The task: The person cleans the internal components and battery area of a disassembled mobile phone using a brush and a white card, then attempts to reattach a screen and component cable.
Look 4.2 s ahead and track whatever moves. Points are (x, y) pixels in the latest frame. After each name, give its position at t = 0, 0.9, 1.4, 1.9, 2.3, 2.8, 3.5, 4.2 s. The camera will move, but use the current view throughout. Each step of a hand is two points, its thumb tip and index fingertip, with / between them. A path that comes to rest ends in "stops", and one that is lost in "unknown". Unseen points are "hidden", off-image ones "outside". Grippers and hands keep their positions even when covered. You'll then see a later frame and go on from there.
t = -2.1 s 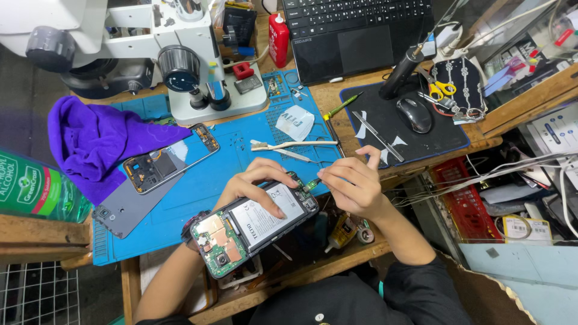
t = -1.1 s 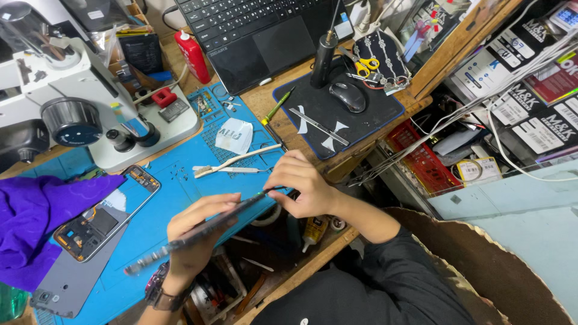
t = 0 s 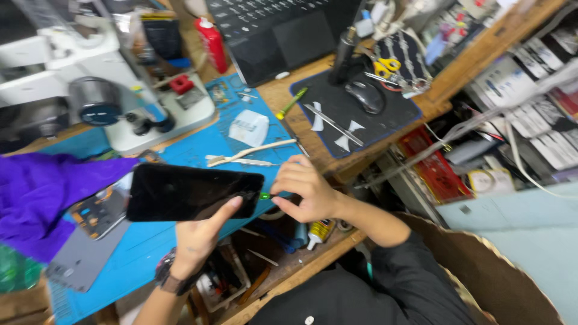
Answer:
opened smartphone with exposed battery: (194, 192) (123, 211) (199, 207) (198, 188) (202, 184) (232, 201) (225, 209) (228, 207)
charging cable with green-lit plug: (266, 196) (319, 180) (434, 174) hidden hidden hidden hidden hidden
left hand: (237, 202)/(233, 189) (188, 204)/(181, 190) (228, 208)/(224, 194) (223, 208)/(214, 190) (195, 207)/(183, 171) (226, 232)/(208, 194) (212, 247)/(188, 204) (213, 243)/(183, 202)
right hand: (276, 199)/(277, 193) (321, 186)/(327, 182) (439, 172)/(446, 170) (293, 174)/(283, 164) (227, 215)/(216, 142) (262, 212)/(241, 171) (264, 213)/(233, 171) (265, 184)/(256, 173)

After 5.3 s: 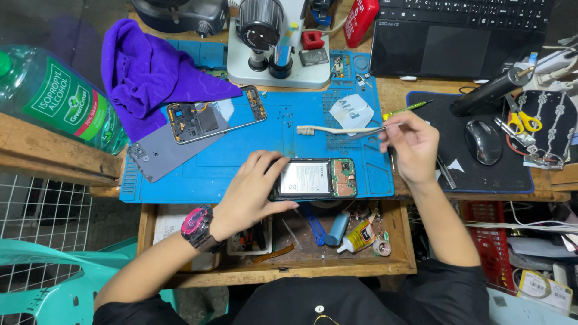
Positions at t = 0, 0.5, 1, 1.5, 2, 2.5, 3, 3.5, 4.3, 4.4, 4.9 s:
curved metal tweezers: (372, 133) (349, 142) (346, 145) (337, 137) (346, 139) (365, 141) (387, 198) (373, 163) (386, 200) (378, 202) (353, 204)
left hand: (293, 207)/(287, 158) (293, 206)/(294, 160) (293, 207)/(293, 158) (295, 206)/(295, 158) (293, 206)/(300, 154) (291, 210)/(295, 157) (289, 208)/(308, 161) (293, 208)/(308, 163) (289, 200)/(303, 151) stops
right hand: (388, 127)/(386, 124) (366, 129)/(366, 127) (357, 134)/(358, 132) (342, 116)/(344, 121) (341, 141)/(338, 146) (353, 147)/(348, 147) (364, 190)/(366, 179) (377, 180)/(373, 162) (367, 194)/(363, 175) (358, 197)/(354, 179) (335, 202)/(336, 181)

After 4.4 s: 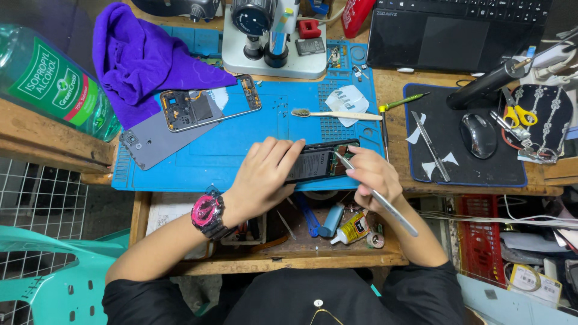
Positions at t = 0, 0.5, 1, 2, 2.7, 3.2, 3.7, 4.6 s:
curved metal tweezers: (376, 193) (350, 194) (360, 182) (378, 159) (375, 154) (375, 143) (360, 196) (342, 198)
right hand: (357, 187)/(352, 169) (333, 193)/(334, 171) (339, 173)/(336, 160) (350, 157)/(345, 149) (346, 153)/(341, 146) (347, 147)/(336, 145) (342, 192)/(341, 172) (325, 195)/(327, 174)

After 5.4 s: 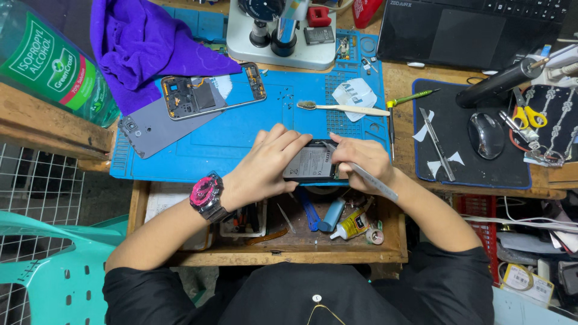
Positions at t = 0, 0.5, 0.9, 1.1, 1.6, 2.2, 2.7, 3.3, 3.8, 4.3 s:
curved metal tweezers: (366, 177) (352, 194) (354, 191) (354, 190) (355, 185) (404, 178) (382, 191) (385, 161) (383, 168) (376, 176)
left hand: (294, 191)/(311, 138) (294, 179)/(295, 130) (300, 178)/(299, 128) (300, 178)/(299, 129) (299, 179)/(298, 132) (301, 179)/(296, 128) (300, 182)/(303, 130) stops
right hand: (333, 164)/(335, 160) (336, 194)/(338, 172) (335, 188)/(335, 166) (334, 186)/(335, 165) (335, 180)/(333, 163) (385, 175)/(374, 161) (362, 183)/(360, 180) (365, 160)/(360, 167) (361, 164)/(355, 170) (354, 173)/(352, 170)

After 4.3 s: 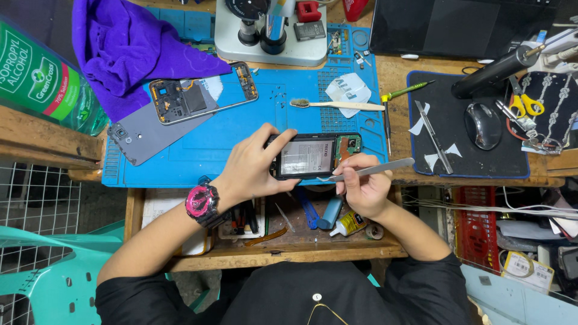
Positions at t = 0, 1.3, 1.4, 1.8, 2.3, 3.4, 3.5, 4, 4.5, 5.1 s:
curved metal tweezers: (368, 171) (335, 177) (332, 182) (315, 181) (305, 227) (302, 235) (302, 235) (328, 192) (329, 142) (326, 143)
right hand: (346, 170)/(344, 166) (308, 186)/(313, 180) (305, 189)/(311, 182) (290, 189)/(294, 185) (284, 212)/(298, 210) (285, 209)/(301, 219) (286, 208)/(301, 219) (302, 191)/(308, 191) (308, 159)/(314, 157) (303, 160)/(309, 159)

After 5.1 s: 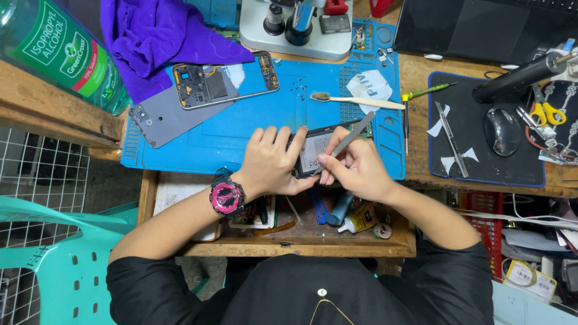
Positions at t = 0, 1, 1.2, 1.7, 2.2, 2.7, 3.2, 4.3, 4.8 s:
curved metal tweezers: (346, 142) (345, 211) (347, 206) (353, 192) (352, 193) (351, 172) (351, 146) (345, 143) (320, 149)
left hand: (315, 176)/(303, 129) (318, 179)/(297, 128) (311, 187)/(296, 128) (298, 183)/(297, 150) (298, 183)/(303, 144) (296, 182)/(305, 149) (301, 184)/(300, 147) (314, 192)/(288, 166) (313, 189)/(292, 154)
right hand: (321, 157)/(327, 157) (320, 189)/(329, 192) (321, 186)/(330, 188) (322, 181)/(331, 185) (322, 183)/(331, 187) (323, 174)/(330, 177) (324, 160)/(331, 162) (323, 160)/(331, 158) (312, 164)/(316, 156)

